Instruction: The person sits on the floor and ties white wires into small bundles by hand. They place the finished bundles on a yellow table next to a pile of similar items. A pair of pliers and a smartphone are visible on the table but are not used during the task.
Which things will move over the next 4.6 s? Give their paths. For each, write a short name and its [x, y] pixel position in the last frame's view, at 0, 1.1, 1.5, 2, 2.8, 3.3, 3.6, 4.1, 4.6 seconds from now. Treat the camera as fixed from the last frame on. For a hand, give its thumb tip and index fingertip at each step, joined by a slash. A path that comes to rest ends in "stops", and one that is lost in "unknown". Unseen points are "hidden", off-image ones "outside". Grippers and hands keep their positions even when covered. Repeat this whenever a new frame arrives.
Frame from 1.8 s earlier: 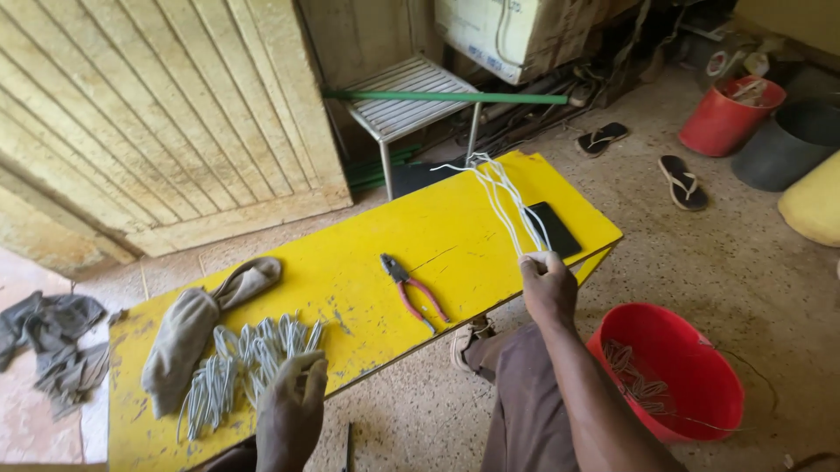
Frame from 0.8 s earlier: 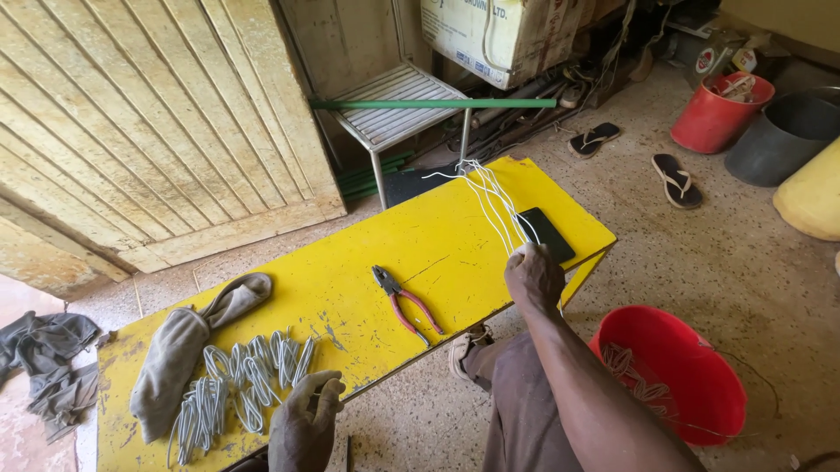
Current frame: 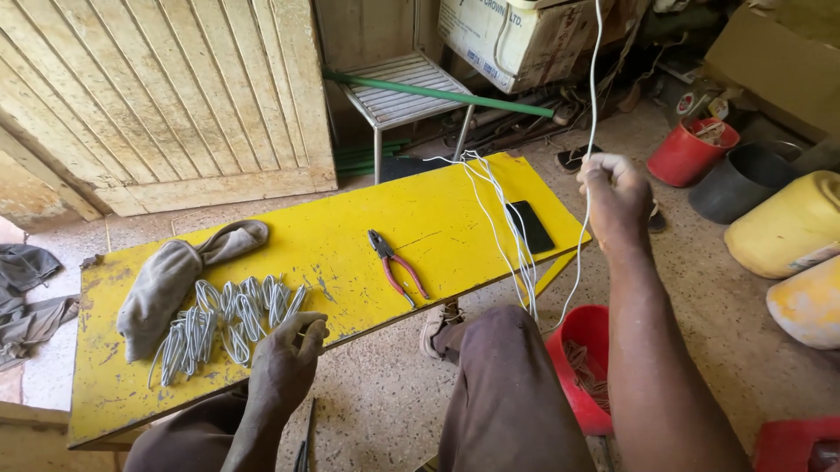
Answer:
white wire: [588, 177] [424, 349] [432, 348] [435, 371] [454, 427] [445, 423] [444, 421] [431, 392] [429, 380]
left hand: [323, 324]/[325, 319] [266, 356]/[248, 325] [285, 368]/[290, 356] [298, 368]/[293, 359] [306, 355]/[318, 342] [294, 361]/[320, 350] [293, 359]/[314, 357] [335, 393]/[340, 376] [346, 416]/[363, 421]
right hand: [592, 167]/[583, 164] [434, 354]/[423, 370] [416, 353]/[414, 361] [385, 370]/[374, 358] [359, 411]/[358, 392] [359, 407]/[369, 394] [356, 408]/[369, 397] [375, 396]/[387, 393] [379, 399]/[386, 397]

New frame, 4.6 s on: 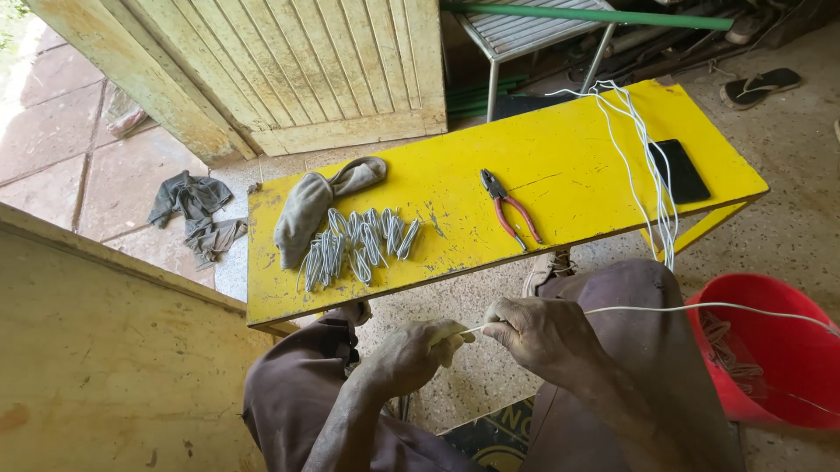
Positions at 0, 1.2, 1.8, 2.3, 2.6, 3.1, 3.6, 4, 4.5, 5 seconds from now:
white wire: [538, 317] [475, 304] [431, 339] [456, 333] [468, 326] [468, 316] [457, 300] [424, 317] [414, 331] [426, 320]
left hand: [454, 337]/[469, 345] [359, 281]/[417, 288] [340, 290]/[379, 309] [404, 286]/[404, 307] [436, 318]/[447, 302] [444, 323]/[448, 335] [418, 299]/[435, 315] [384, 303]/[396, 289] [349, 295]/[406, 320] [396, 287]/[409, 305]
right hand: [486, 327]/[492, 327] [484, 314]/[510, 329] [445, 359]/[444, 352] [479, 342]/[486, 351] [494, 334]/[489, 322] [487, 317]/[496, 316] [488, 305]/[486, 304] [462, 325]/[476, 358] [457, 334]/[490, 366] [471, 321]/[493, 348]

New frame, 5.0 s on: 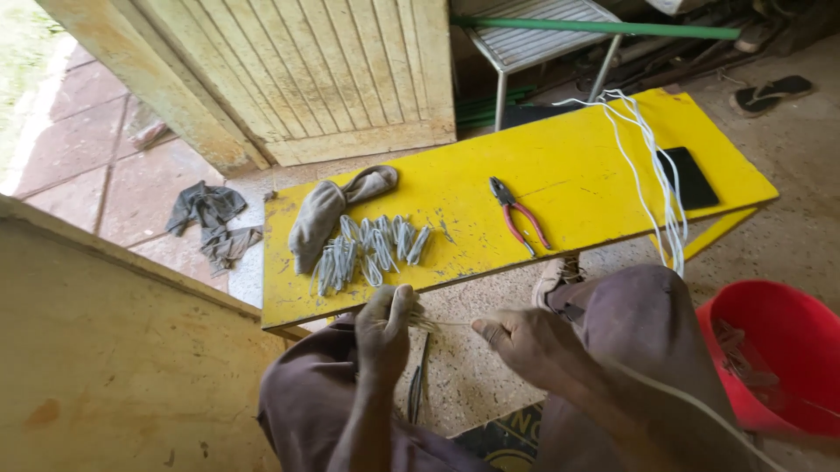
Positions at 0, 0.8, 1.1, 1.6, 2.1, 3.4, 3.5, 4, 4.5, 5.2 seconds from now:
white wire: [433, 323] [457, 303] [413, 269] [399, 276] [402, 306] [419, 304] [406, 300] [352, 312] [365, 327] [416, 316]
left hand: [405, 290]/[417, 308] [440, 316]/[453, 318] [395, 289]/[405, 273] [360, 279]/[393, 258] [354, 291]/[383, 266] [418, 302]/[408, 334] [402, 301]/[397, 328] [300, 301]/[336, 308] [282, 311]/[327, 321] [420, 323]/[419, 335]
right hand: [477, 323]/[500, 351] [502, 285]/[514, 278] [467, 264]/[485, 265] [454, 273]/[477, 279] [435, 311]/[453, 312] [445, 291]/[473, 273] [430, 295]/[457, 276] [428, 318]/[418, 320] [407, 349]/[418, 376] [454, 308]/[480, 304]

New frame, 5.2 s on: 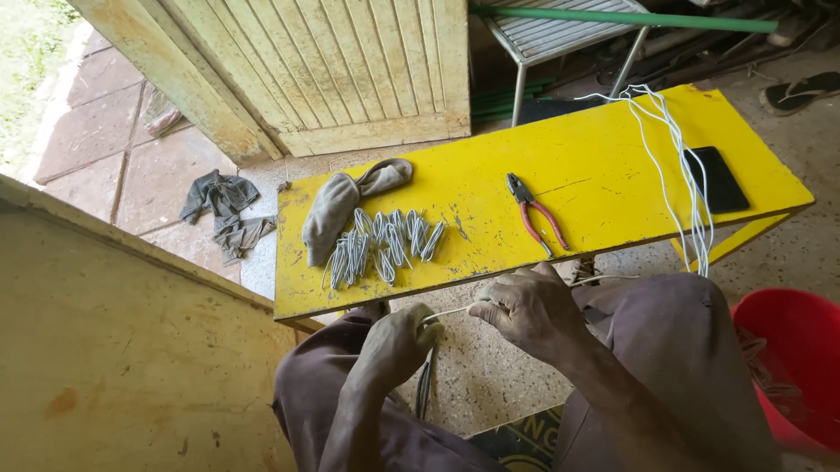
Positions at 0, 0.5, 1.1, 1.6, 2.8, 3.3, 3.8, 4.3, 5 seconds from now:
white wire: [430, 319] [431, 325] [401, 311] [377, 314] [433, 322] [412, 283] [405, 313] [416, 317] [438, 326]
left hand: [435, 326]/[434, 338] [461, 331]/[440, 334] [353, 292]/[403, 287] [343, 291]/[369, 290] [448, 329]/[446, 337] [401, 284]/[419, 281] [376, 287]/[401, 287] [382, 283]/[402, 283] [426, 296]/[441, 343]
right hand: [470, 312]/[497, 308] [476, 307]/[499, 301] [448, 314]/[452, 332] [436, 356]/[449, 397] [489, 292]/[515, 290] [483, 288]/[482, 322] [432, 348]/[463, 380] [462, 327]/[496, 356] [479, 296]/[506, 306]

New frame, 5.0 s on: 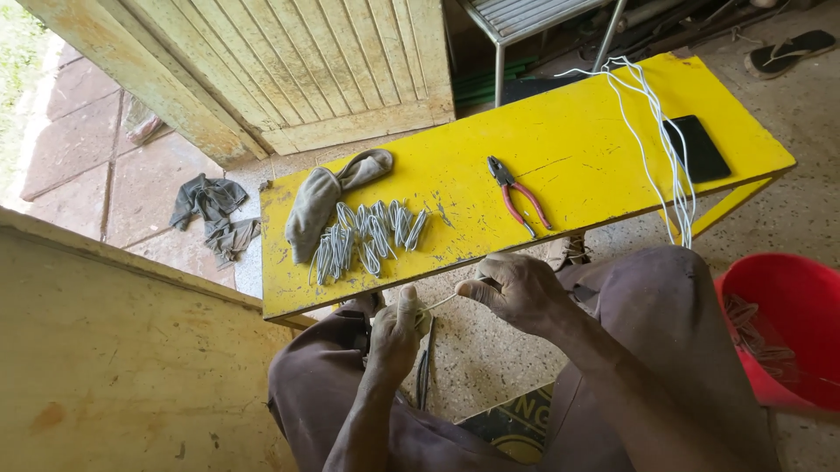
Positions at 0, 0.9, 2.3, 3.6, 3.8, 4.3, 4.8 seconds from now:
white wire: [421, 315] [399, 322] [377, 325] [406, 320] [418, 322] [430, 313] [448, 288]
left hand: [408, 286]/[427, 332] [362, 290]/[422, 309] [356, 293]/[380, 309] [380, 297]/[420, 307] [393, 302]/[437, 317] [414, 313]/[441, 323] [448, 301]/[439, 273]
right hand: [459, 282]/[489, 291] [435, 307]/[451, 359] [410, 392]/[388, 369] [417, 335]/[427, 341] [419, 345]/[428, 342] [434, 322]/[414, 333] [457, 279]/[452, 305]

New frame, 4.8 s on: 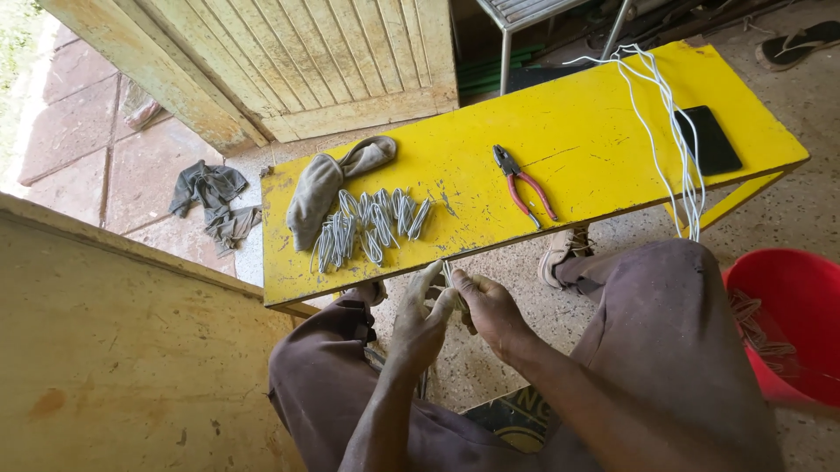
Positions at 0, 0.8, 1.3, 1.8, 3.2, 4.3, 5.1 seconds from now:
white wire: [449, 279] [423, 211] stops
white wire: hidden hidden hidden [681, 155] [680, 158] [770, 133] [574, 210]
left hand: [449, 292]/[440, 264] [430, 275]/[432, 265] [437, 280]/[447, 277] [443, 286]/[452, 282] [446, 290]/[457, 288] [423, 274]/[428, 264] [398, 272]/[405, 269]
right hand: [458, 270]/[453, 297] [452, 214]/[453, 213] [721, 175]/[718, 171] [654, 176]/[664, 181] [669, 176]/[681, 181] [793, 167]/[791, 159] [645, 213]/[664, 192]

